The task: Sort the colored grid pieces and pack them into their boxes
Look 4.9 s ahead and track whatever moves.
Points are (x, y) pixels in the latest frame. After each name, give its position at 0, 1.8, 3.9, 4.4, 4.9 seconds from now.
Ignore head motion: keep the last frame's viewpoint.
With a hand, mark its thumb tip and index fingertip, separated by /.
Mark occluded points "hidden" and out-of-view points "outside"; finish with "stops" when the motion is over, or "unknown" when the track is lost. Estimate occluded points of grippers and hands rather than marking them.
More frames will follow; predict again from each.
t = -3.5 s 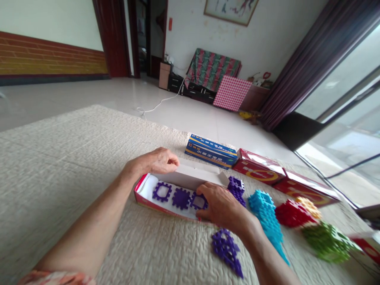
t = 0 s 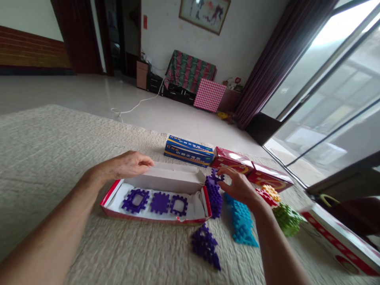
purple square frame grid piece: (218, 177) (159, 203) stops
right hand: (221, 182)/(217, 175) (219, 209)/(215, 202) (190, 209)/(188, 200) (200, 198)/(200, 195) (227, 200)/(221, 199)

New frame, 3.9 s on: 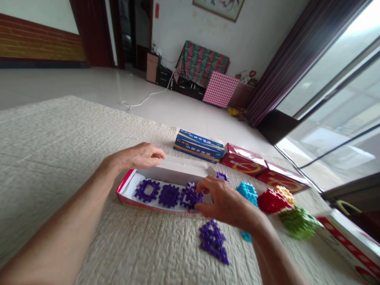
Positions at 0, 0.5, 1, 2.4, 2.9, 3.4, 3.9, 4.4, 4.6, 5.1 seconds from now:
solid purple square grid piece: hidden hidden hidden (223, 223) (226, 223) (225, 226) (235, 198) (148, 188) (146, 188) (145, 191)
right hand: (201, 203)/(199, 194) (212, 193)/(212, 190) (238, 197)/(231, 196) (232, 231)/(224, 222) (235, 222)/(228, 225) (229, 236)/(223, 225) (233, 207)/(231, 185) (147, 196)/(146, 186) (144, 196)/(141, 184) (232, 180)/(230, 178)

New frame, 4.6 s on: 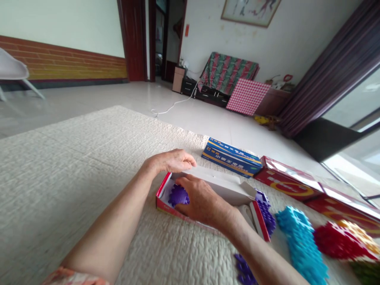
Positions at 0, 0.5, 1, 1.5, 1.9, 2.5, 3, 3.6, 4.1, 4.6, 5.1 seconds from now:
purple window grid piece: hidden hidden hidden (267, 228) (266, 249) (267, 252) (214, 203) (202, 208) stops
right hand: (179, 204)/(176, 191) (284, 204)/(279, 200) (272, 226)/(264, 215) (279, 231)/(273, 228) (276, 252)/(271, 245) (280, 264)/(271, 252) (219, 215)/(216, 203) (223, 208)/(224, 202) (282, 222)/(272, 214) (271, 227)/(263, 213) (279, 234)/(270, 230)

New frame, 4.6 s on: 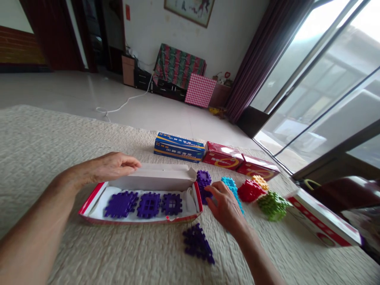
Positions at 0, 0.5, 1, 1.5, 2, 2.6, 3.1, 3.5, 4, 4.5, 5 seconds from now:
purple window grid piece: hidden (208, 209) (206, 214) (220, 197) (174, 199) (172, 203) stops
purple square grid piece: hidden hidden hidden hidden hidden hidden hidden (206, 196) (206, 197) (206, 213) (206, 213)
right hand: (209, 198)/(204, 190) (214, 202)/(208, 201) (208, 220)/(205, 210) (217, 207)/(219, 195) (180, 205)/(175, 197) (215, 185)/(214, 186) (213, 192)/(206, 187) (211, 194)/(208, 192) (212, 194)/(208, 191) (211, 209)/(209, 207) (209, 216)/(206, 210)

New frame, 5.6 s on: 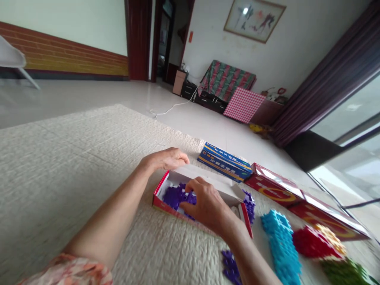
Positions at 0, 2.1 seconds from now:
purple square grid piece: (186, 195) (174, 196)
right hand: (186, 203)/(187, 194) (257, 198)/(252, 186)

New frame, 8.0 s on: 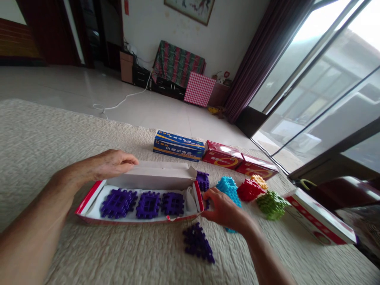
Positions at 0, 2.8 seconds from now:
purple square grid piece: (207, 203) (175, 202)
right hand: (203, 210)/(203, 203) (207, 162)/(202, 162)

